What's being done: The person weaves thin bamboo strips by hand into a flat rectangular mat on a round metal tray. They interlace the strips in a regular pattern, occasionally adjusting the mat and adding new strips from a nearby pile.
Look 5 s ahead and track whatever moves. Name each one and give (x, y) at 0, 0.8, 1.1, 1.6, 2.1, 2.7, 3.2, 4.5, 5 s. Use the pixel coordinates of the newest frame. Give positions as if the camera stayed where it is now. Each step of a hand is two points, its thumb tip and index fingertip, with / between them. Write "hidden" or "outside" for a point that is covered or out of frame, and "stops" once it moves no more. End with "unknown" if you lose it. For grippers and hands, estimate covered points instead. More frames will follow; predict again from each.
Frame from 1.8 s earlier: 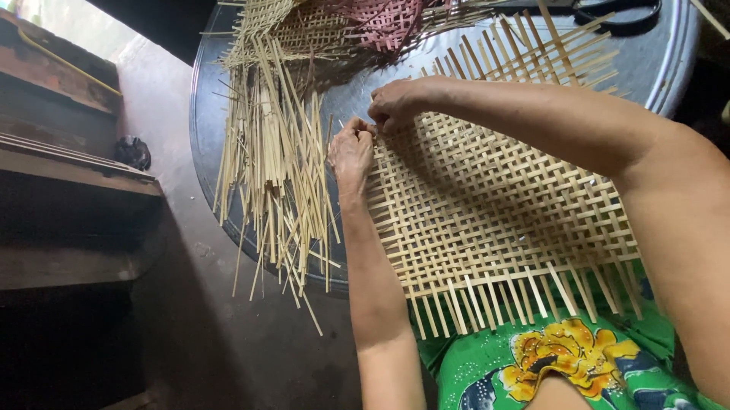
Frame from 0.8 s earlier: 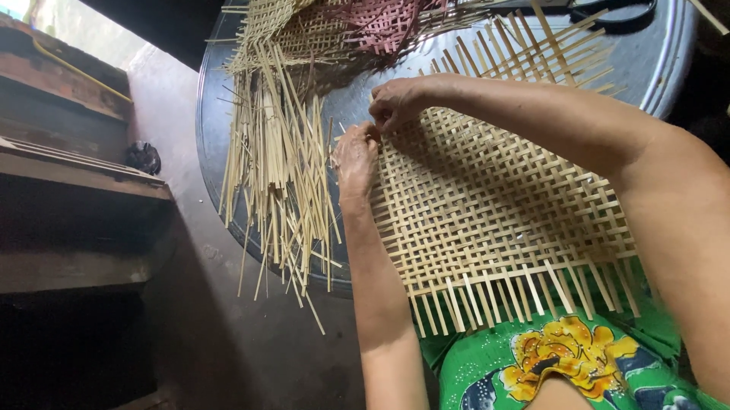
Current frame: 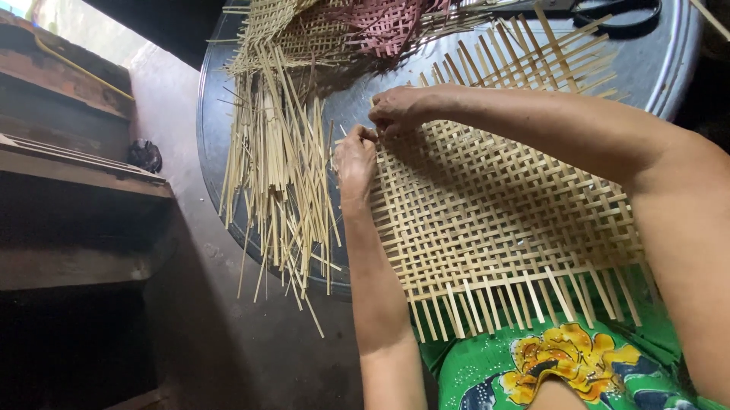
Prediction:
left hand: (365, 144)/(379, 142) (360, 149)/(377, 144) (359, 148)/(375, 144) (355, 142)/(368, 137) (356, 135)/(363, 133) (376, 124)/(377, 113) (369, 133)/(377, 126) (359, 133)/(368, 127) (381, 129)/(380, 128)
right hand: (388, 139)/(386, 128) (384, 133)/(382, 129) (383, 136)/(380, 131) (375, 126)/(376, 116) (377, 118)/(376, 108) (400, 98)/(397, 93) (380, 117)/(382, 107) (388, 94)/(379, 96) (391, 108)/(388, 90)

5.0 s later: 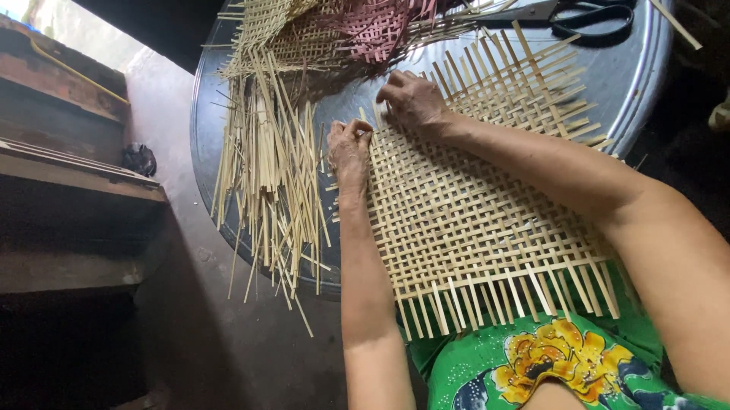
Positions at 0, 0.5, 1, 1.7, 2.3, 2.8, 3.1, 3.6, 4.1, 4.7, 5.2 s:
large woven bamboo mat: (480, 194) (482, 193) (478, 189) (485, 184) (490, 186) (498, 188) (498, 187) stops
left hand: (372, 133)/(372, 132) (364, 123)/(365, 118) (367, 116)/(366, 108) (374, 113)/(373, 116) (386, 124)/(376, 113) (382, 126)/(379, 113) (381, 121)/(380, 121) (379, 123)/(383, 121) (383, 119)/(386, 113) (389, 121)/(379, 111) (389, 121)/(378, 111)
right hand: (382, 113)/(380, 95) (390, 88)/(381, 92) (398, 99)/(391, 98) (394, 94)/(390, 96) (382, 101)/(376, 103) (383, 118)/(374, 108) (386, 116)/(358, 116) (382, 115)/(359, 121) (392, 114)/(366, 120) (391, 112)/(390, 101) (396, 115)/(408, 107)

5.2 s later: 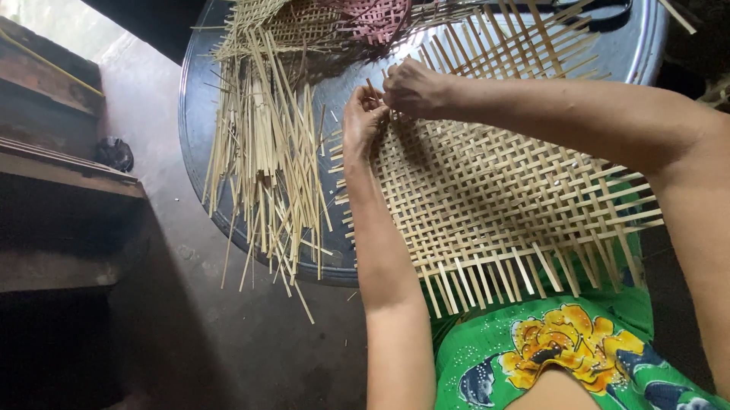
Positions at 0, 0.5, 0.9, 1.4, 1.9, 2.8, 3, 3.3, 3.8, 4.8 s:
left hand: (392, 106)/(380, 97) (391, 109)/(381, 96) (388, 106)/(379, 99) (381, 101)/(381, 100) (377, 97)/(381, 99) (378, 97)/(379, 102) (379, 95)/(380, 100) (372, 101)/(380, 102) (377, 96)/(380, 101) (377, 95)/(381, 93)
right hand: (397, 102)/(410, 94) (386, 111)/(405, 120) (392, 93)/(392, 95) (389, 115)/(385, 116) (389, 110)/(388, 103) (397, 113)/(390, 112) (393, 108)/(385, 106) (397, 108)/(378, 105) (379, 115)/(385, 114) (379, 114)/(387, 112)

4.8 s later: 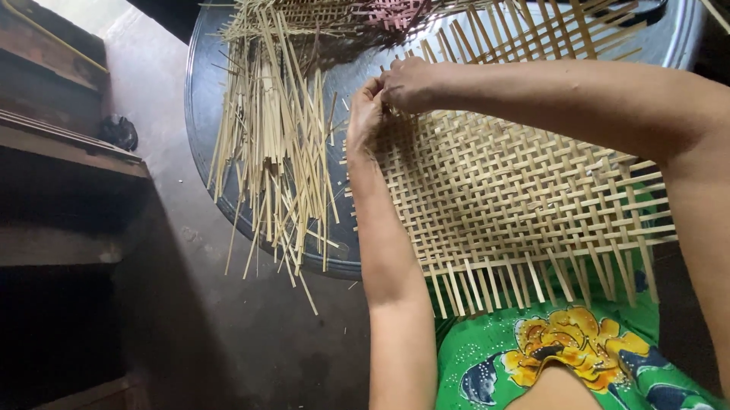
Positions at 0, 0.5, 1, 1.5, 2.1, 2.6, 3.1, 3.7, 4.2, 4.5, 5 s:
large woven bamboo mat: (514, 166) (515, 167) (507, 167) (501, 171) (495, 174) (493, 178) (492, 176) (490, 178) (492, 180) (498, 181) (504, 180)
left hand: (390, 85)/(394, 83) (386, 89)/(393, 80) (403, 94)/(399, 91) (409, 99)/(406, 98) (405, 97)/(402, 97) (403, 92)/(395, 92) (342, 65)/(358, 73) (398, 103)/(393, 100) (394, 88)/(396, 82) (409, 94)/(401, 82) (413, 97)/(412, 94)
right hand: (391, 105)/(399, 103) (381, 92)/(395, 99) (419, 91)/(421, 94) (420, 113)/(418, 106) (423, 123)/(425, 116) (438, 111)/(436, 109) (438, 111)/(435, 109) (438, 112)/(432, 110) (429, 85)/(425, 89) (423, 77)/(419, 78) (402, 58)/(410, 61)

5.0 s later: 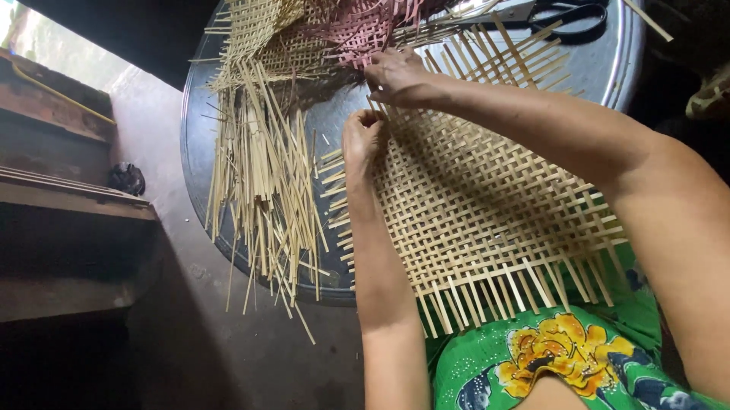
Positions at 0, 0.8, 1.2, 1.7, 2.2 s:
left hand: (385, 123)/(383, 121) (383, 119)/(370, 109) (387, 120)/(378, 109) (383, 122)/(382, 125) (380, 128)/(380, 112)
right hand: (370, 89)/(379, 90) (369, 88)/(370, 90) (386, 111)/(363, 107) (385, 114)/(363, 117) (390, 114)/(363, 124)

